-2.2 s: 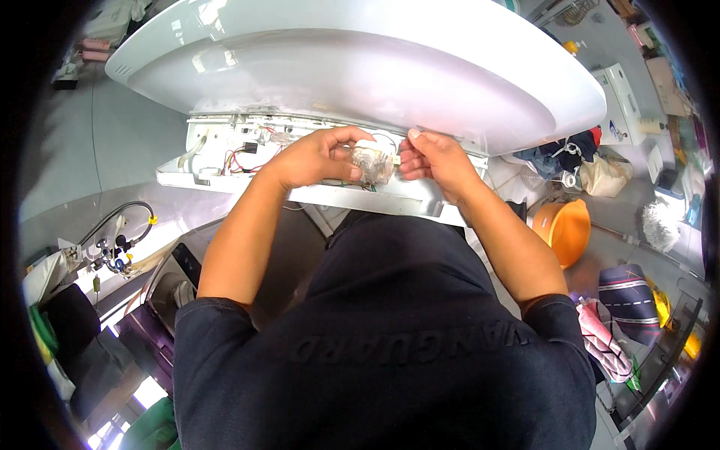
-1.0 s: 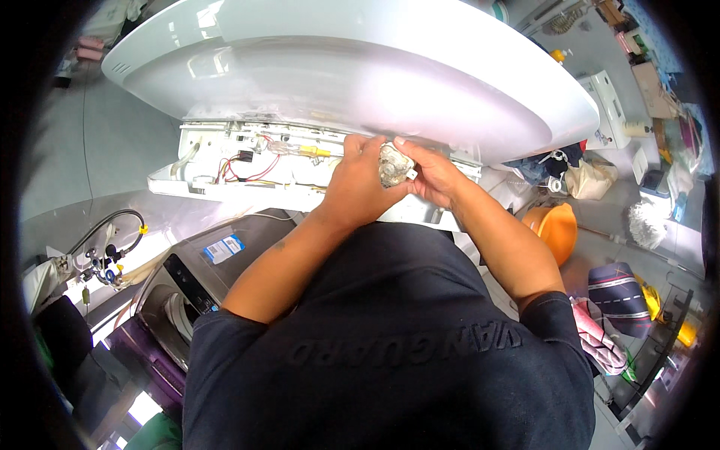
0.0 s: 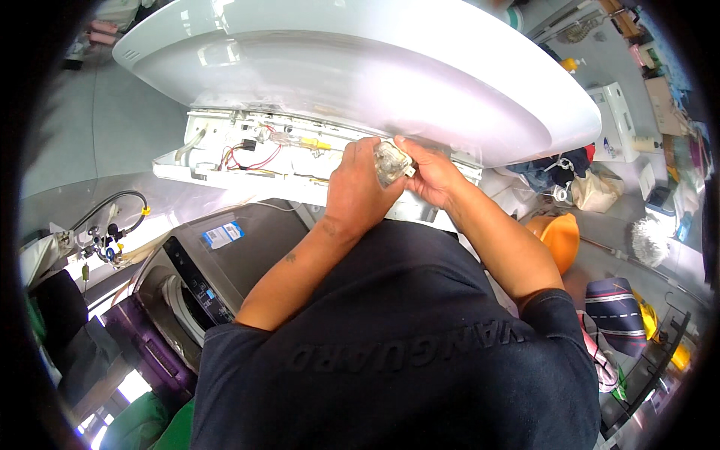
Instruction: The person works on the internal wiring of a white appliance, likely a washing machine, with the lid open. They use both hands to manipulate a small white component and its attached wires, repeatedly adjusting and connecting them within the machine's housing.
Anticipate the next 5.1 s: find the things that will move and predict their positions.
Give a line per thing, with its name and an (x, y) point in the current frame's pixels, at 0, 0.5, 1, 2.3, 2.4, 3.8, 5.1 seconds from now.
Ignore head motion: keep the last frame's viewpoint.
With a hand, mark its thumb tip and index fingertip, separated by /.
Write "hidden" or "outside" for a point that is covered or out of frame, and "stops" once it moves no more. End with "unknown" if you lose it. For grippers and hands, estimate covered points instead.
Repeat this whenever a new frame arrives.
translucent plastic timer cover: (389, 163) (388, 165) (387, 165) (216, 130) (217, 129) (214, 135) (214, 135)
left hand: (399, 177)/(375, 139) (398, 178)/(374, 138) (398, 180)/(374, 138) (224, 140)/(202, 124) (225, 140)/(203, 124) (380, 180)/(380, 138) (383, 186)/(397, 158)
right hand: (400, 136)/(386, 146) (400, 137)/(385, 147) (400, 137)/(386, 149) (402, 139)/(387, 154) (402, 139)/(387, 154) (394, 141)/(381, 163) (410, 154)/(406, 177)

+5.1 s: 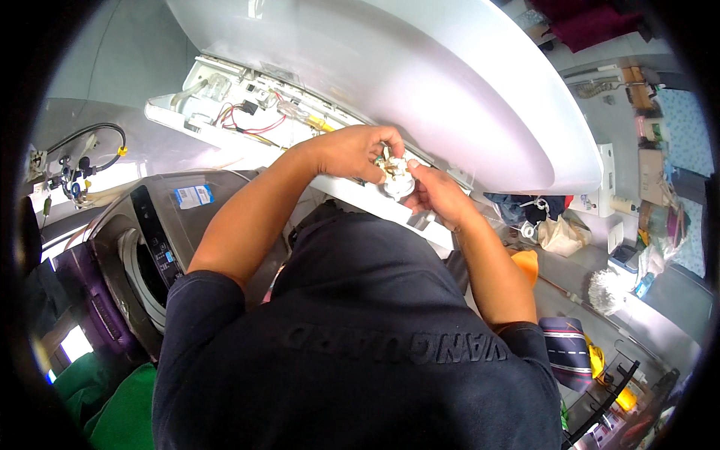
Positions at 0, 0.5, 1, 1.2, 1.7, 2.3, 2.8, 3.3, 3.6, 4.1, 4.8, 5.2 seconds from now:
left hand: (378, 184)/(397, 160) (388, 161)/(392, 157) (385, 160)/(386, 156) (385, 161)/(386, 156) (382, 163)/(381, 154) (383, 162)/(392, 146) (387, 166)/(399, 152) (387, 163)/(392, 153) (390, 160)/(393, 151) (359, 179)/(355, 170) (382, 180)/(388, 148) (379, 186)/(395, 139)
right hand: (410, 160)/(398, 180) (410, 160)/(397, 178) (401, 173)/(393, 176) (401, 175)/(393, 175) (401, 175)/(401, 165) (406, 167)/(399, 164) (411, 156)/(393, 166) (414, 144)/(392, 169) (409, 140)/(391, 169) (405, 141)/(389, 166) (406, 139)/(389, 166) (400, 137)/(383, 165)

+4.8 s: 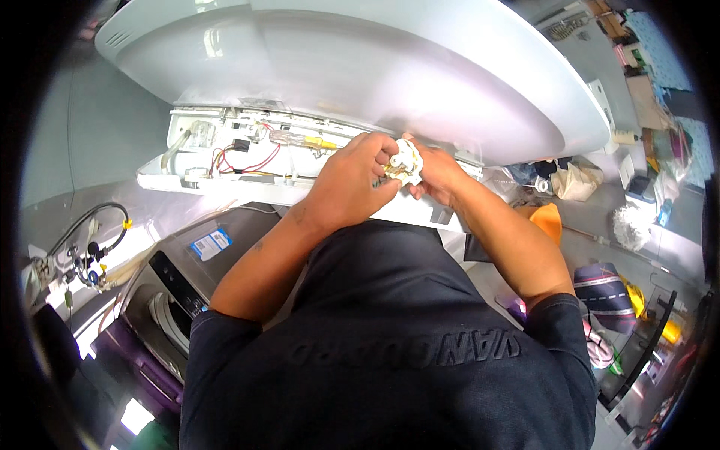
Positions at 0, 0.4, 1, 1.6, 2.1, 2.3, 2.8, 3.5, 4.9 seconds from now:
small white timer mechanism with wires: (403, 163) (396, 164) (376, 162) stops
left hand: (395, 183)/(392, 150) (393, 189)/(396, 138) (383, 170)/(378, 146) (368, 170)/(359, 146) (364, 166)/(363, 147) (366, 172)/(363, 156) (364, 168)/(360, 159) (366, 167)/(366, 153) (359, 166)/(360, 152)
right hand: (406, 133)/(396, 165) (399, 134)/(390, 165) (402, 141)/(390, 158) (386, 164)/(382, 162) (384, 163)/(380, 164) (384, 163)/(380, 165) (383, 164)/(377, 165) (385, 161)/(381, 167) (380, 164)/(379, 167)

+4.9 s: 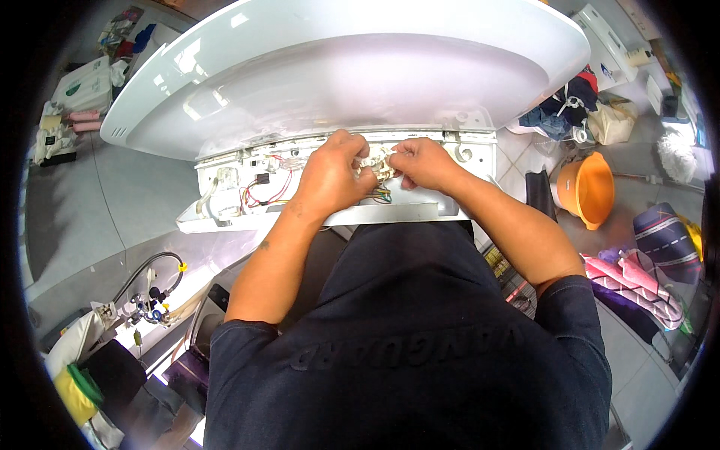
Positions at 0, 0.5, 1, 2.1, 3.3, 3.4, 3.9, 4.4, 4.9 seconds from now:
left hand: (365, 169)/(361, 155) (358, 171)/(351, 161) (357, 167)/(357, 152) (349, 161)/(358, 151) (358, 168)/(357, 152) (359, 168)/(358, 152) (355, 166)/(361, 154) (354, 165)/(358, 156) (367, 170)/(363, 160)

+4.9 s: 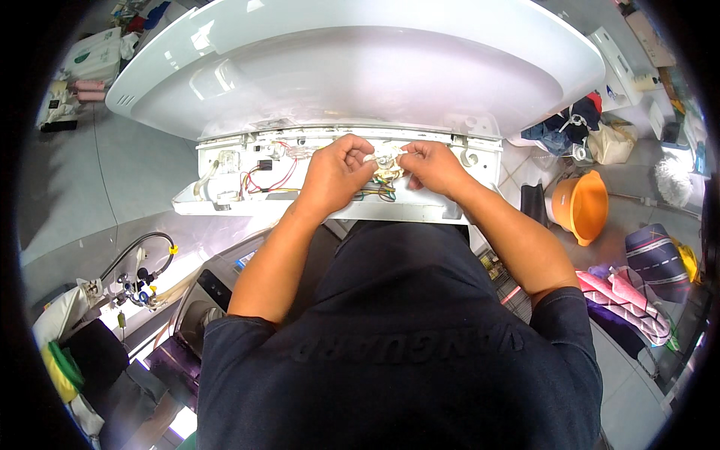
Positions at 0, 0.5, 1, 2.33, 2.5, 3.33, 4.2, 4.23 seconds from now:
left hand: (374, 165)/(370, 155) (375, 163)/(370, 156) (382, 165)/(384, 154) (375, 171)/(381, 158) (377, 172)/(383, 161) (374, 164)/(372, 156) (362, 159)/(364, 149) (363, 160)/(365, 149)

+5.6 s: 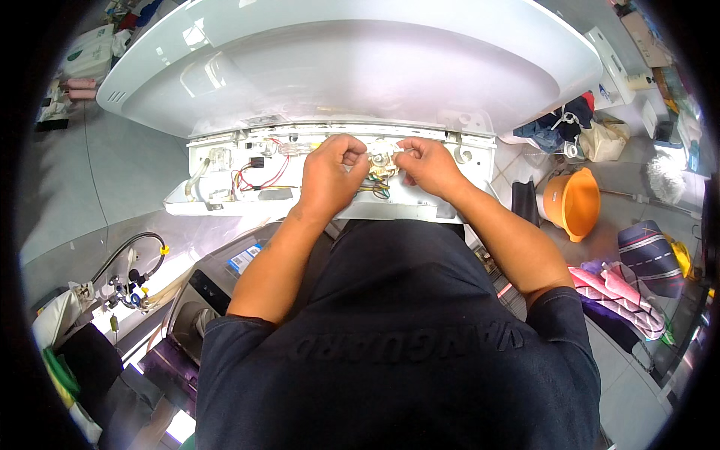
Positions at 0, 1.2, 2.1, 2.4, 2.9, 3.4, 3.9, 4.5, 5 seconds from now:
left hand: (364, 158)/(362, 149) (368, 157)/(358, 149) (367, 161)/(364, 150) (367, 161)/(367, 152) (373, 163)/(373, 155) (374, 161)/(373, 152) (372, 158)/(370, 149) (372, 166)/(370, 148) (380, 159)/(369, 134)

